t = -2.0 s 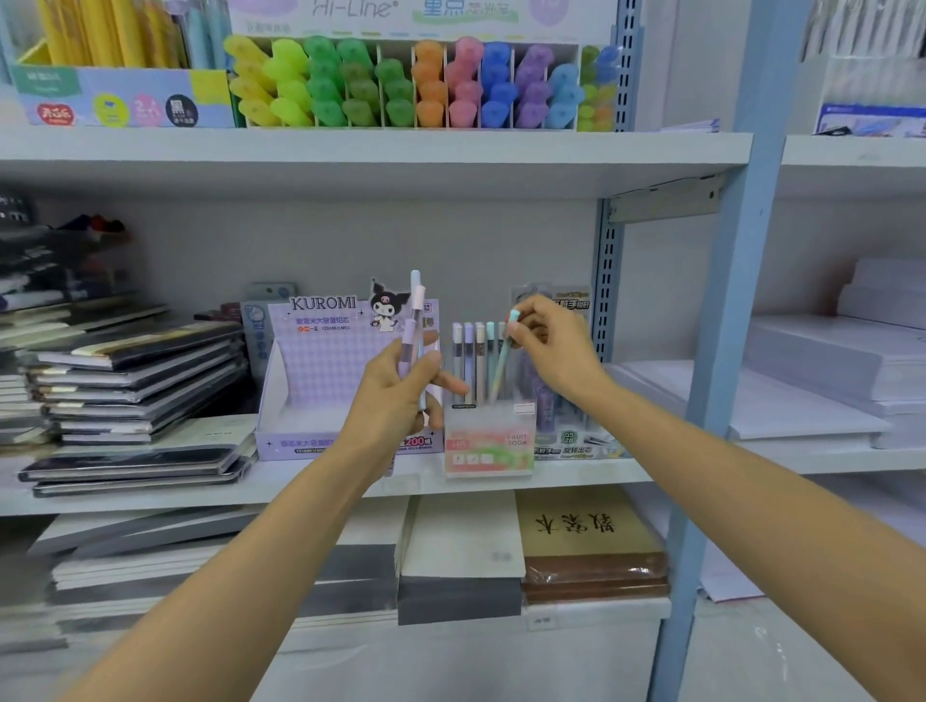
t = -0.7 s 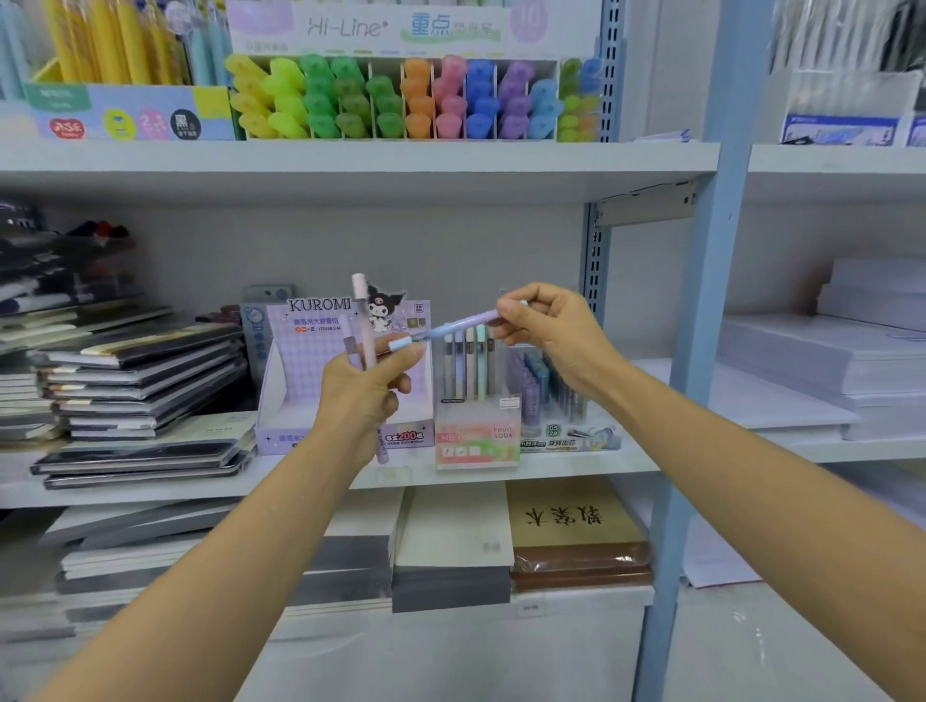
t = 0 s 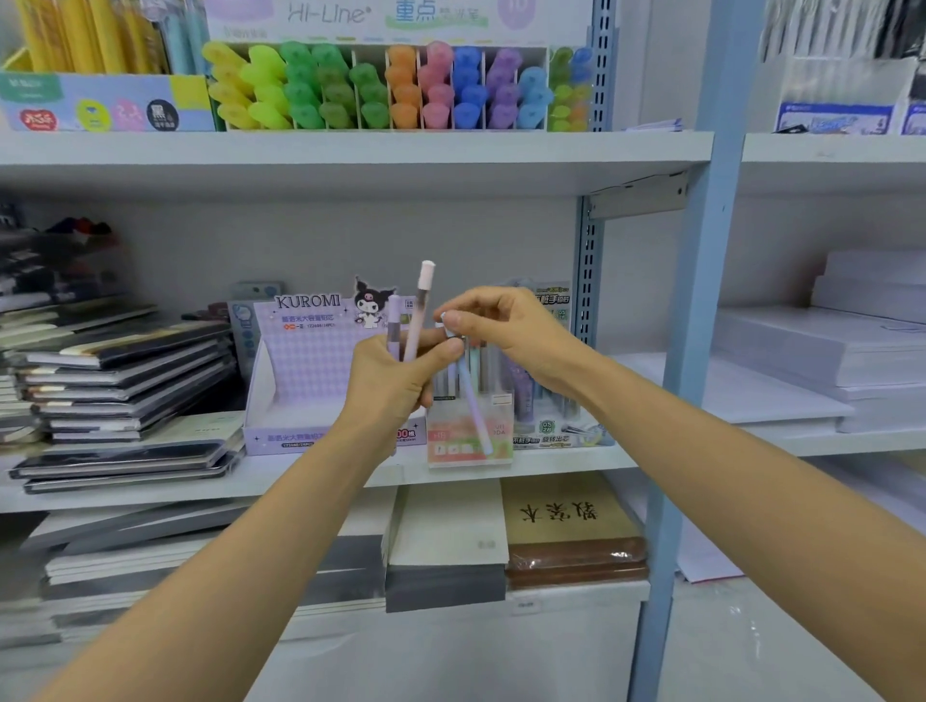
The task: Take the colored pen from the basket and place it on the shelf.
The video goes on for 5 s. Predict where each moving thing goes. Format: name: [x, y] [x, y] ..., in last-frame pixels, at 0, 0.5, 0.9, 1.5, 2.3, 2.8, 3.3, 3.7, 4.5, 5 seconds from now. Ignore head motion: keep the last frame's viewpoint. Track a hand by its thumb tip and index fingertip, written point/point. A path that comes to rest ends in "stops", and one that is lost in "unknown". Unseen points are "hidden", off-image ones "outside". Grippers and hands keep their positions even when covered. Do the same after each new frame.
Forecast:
blue and lilac gradient pen: [473, 401] [491, 342] [490, 357] [483, 369] stops
pale pink pen: [415, 324] [424, 338] [421, 349] [432, 349] [471, 344] [450, 358] [443, 354] stops
purple pen: [394, 347] [387, 386] [388, 398] [398, 382] [392, 392] [410, 362] [416, 361] [433, 347] [466, 357] [464, 355]
left hand: [456, 339]/[451, 337] [415, 338]/[440, 346] [412, 347]/[435, 359] [422, 348]/[445, 351] [391, 347]/[413, 378] [410, 365]/[429, 382] [414, 365]/[432, 381] [428, 351]/[459, 368] [445, 444]/[446, 380] [444, 444]/[446, 379]
right hand: [445, 316]/[432, 313] [511, 285]/[508, 287] [495, 307]/[495, 310] [486, 296]/[480, 291] [496, 300]/[488, 306] [455, 319]/[451, 310] [450, 321]/[445, 310] [441, 319]/[425, 308] [478, 320]/[473, 329] [467, 308]/[465, 315]

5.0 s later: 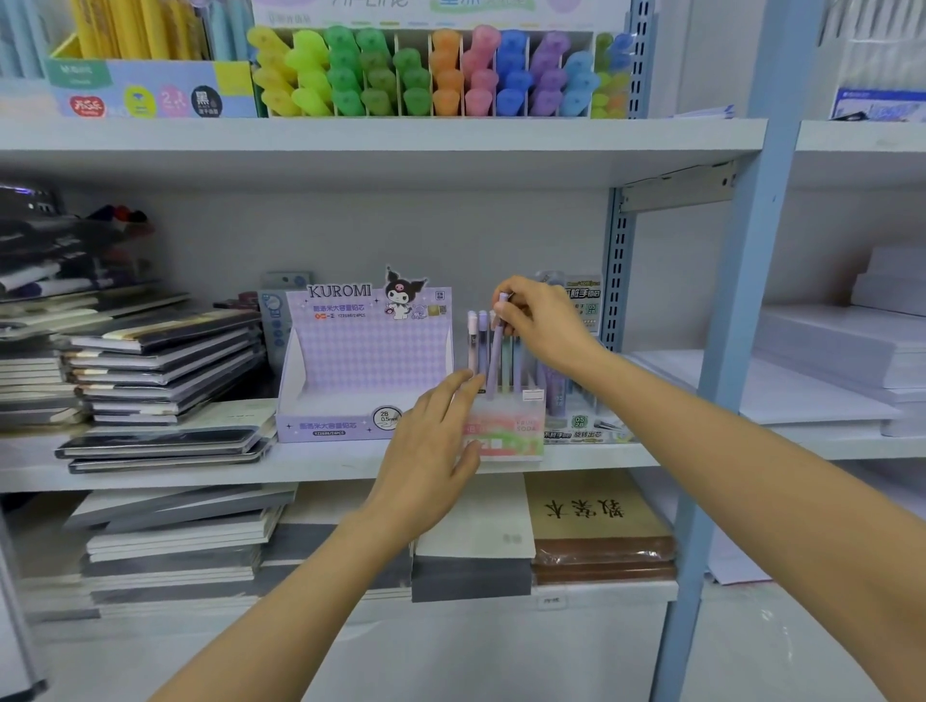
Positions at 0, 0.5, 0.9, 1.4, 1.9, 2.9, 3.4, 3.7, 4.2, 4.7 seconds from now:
left hand: [477, 436]/[480, 371] [477, 436]/[481, 372] [477, 436]/[481, 368] [444, 618]/[453, 604] outside outside outside outside outside outside
right hand: [502, 300]/[499, 307] [494, 310]/[492, 308] [488, 321]/[485, 311] [459, 588]/[457, 605] outside outside outside outside outside outside

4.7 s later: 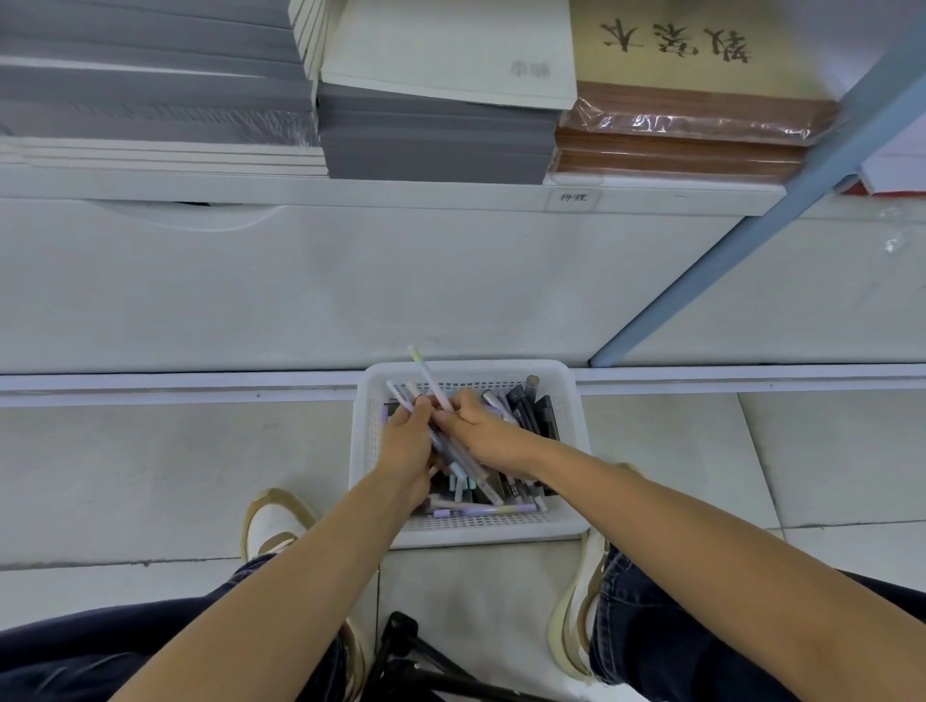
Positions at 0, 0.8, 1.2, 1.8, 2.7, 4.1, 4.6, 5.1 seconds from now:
pink and green gradient pen: [433, 382] [433, 356] [522, 166] hidden hidden hidden hidden hidden
beige pen with white cap: [441, 434] [372, 395] [387, 305] hidden hidden hidden hidden hidden
grey pen with white cap: hidden [381, 449] [365, 409] hidden hidden hidden hidden hidden
lilac pen with blue cap: [420, 420] [352, 365] [365, 255] hidden hidden hidden hidden hidden
left hand: [421, 401]/[447, 404] [390, 341]/[397, 359] [393, 262]/[425, 247] unknown
right hand: [434, 405]/[434, 408] [460, 363]/[452, 356] [586, 96]/[550, 112] unknown

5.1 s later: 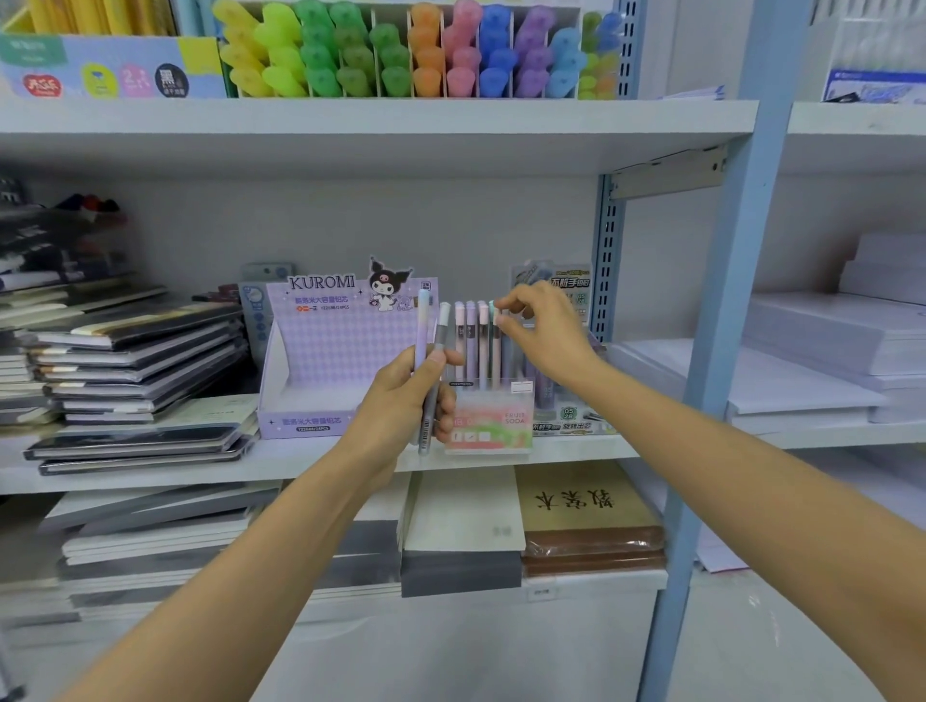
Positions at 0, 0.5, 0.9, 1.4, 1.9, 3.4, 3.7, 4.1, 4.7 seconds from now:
grey pen with white cap: [434, 376] [456, 379] [517, 310] [519, 337] [511, 341] [515, 355] [515, 355] hidden hidden
lilac pen with blue cap: [421, 337] [444, 335] [436, 338] [448, 339] [446, 344] [448, 311] [480, 295] [469, 338] [459, 346]
left hand: [440, 348]/[464, 361] [464, 344]/[487, 359] [434, 361]/[459, 365] [454, 355]/[468, 362] [452, 359]/[467, 361] [454, 321]/[471, 304] [454, 353]/[446, 322] [448, 431]/[456, 369] [448, 433]/[457, 368]
right hand: [499, 315]/[500, 307] [468, 308]/[455, 302] [563, 251]/[558, 258] [527, 296]/[521, 300] [509, 301]/[513, 296] [455, 296]/[439, 286] [503, 246]/[493, 248] [479, 306]/[475, 308] [467, 323]/[461, 314]

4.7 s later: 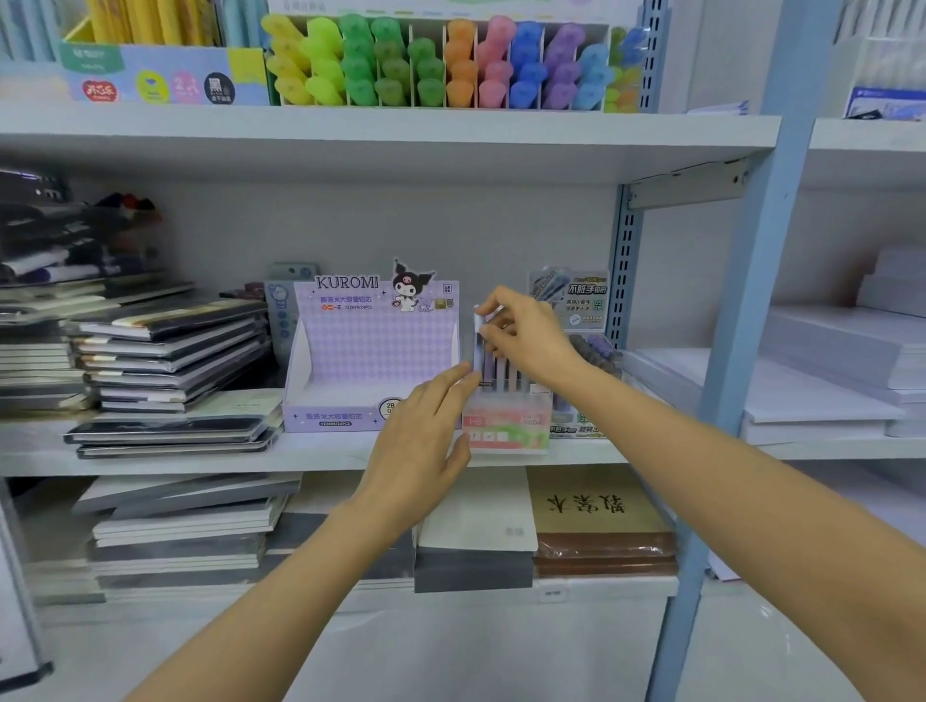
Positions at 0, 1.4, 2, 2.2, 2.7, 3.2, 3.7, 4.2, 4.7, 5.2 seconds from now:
left hand: [467, 431]/[478, 368] outside outside outside outside outside outside outside outside outside
right hand: [487, 325]/[481, 316] outside outside outside outside outside outside outside outside outside

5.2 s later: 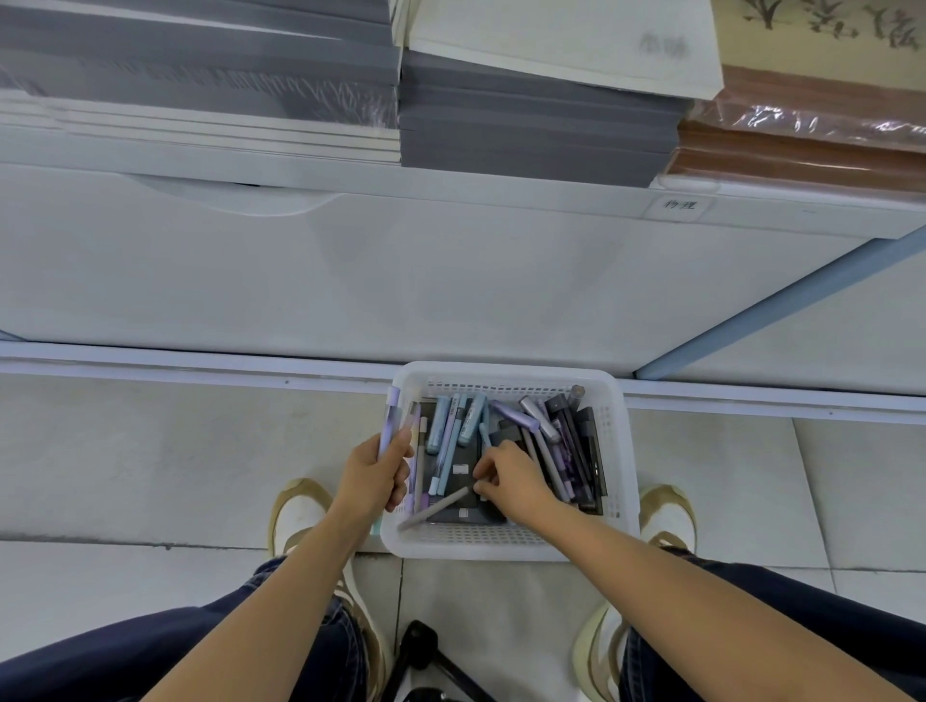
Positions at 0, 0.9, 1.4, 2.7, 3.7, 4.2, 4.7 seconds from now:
taupe pen with white cap: [438, 507] [485, 439] [499, 443] [602, 404] hidden hidden hidden
bunch of pastel pens: [394, 434] [404, 431] [409, 436] [431, 334] hidden hidden hidden
left hand: [407, 428]/[410, 458] [423, 429]/[414, 463] [428, 435]/[422, 464] [477, 331]/[454, 389] unknown
right hand: [475, 479]/[477, 467] [473, 456]/[486, 447] [476, 463]/[483, 469] [545, 367]/[552, 422] unknown

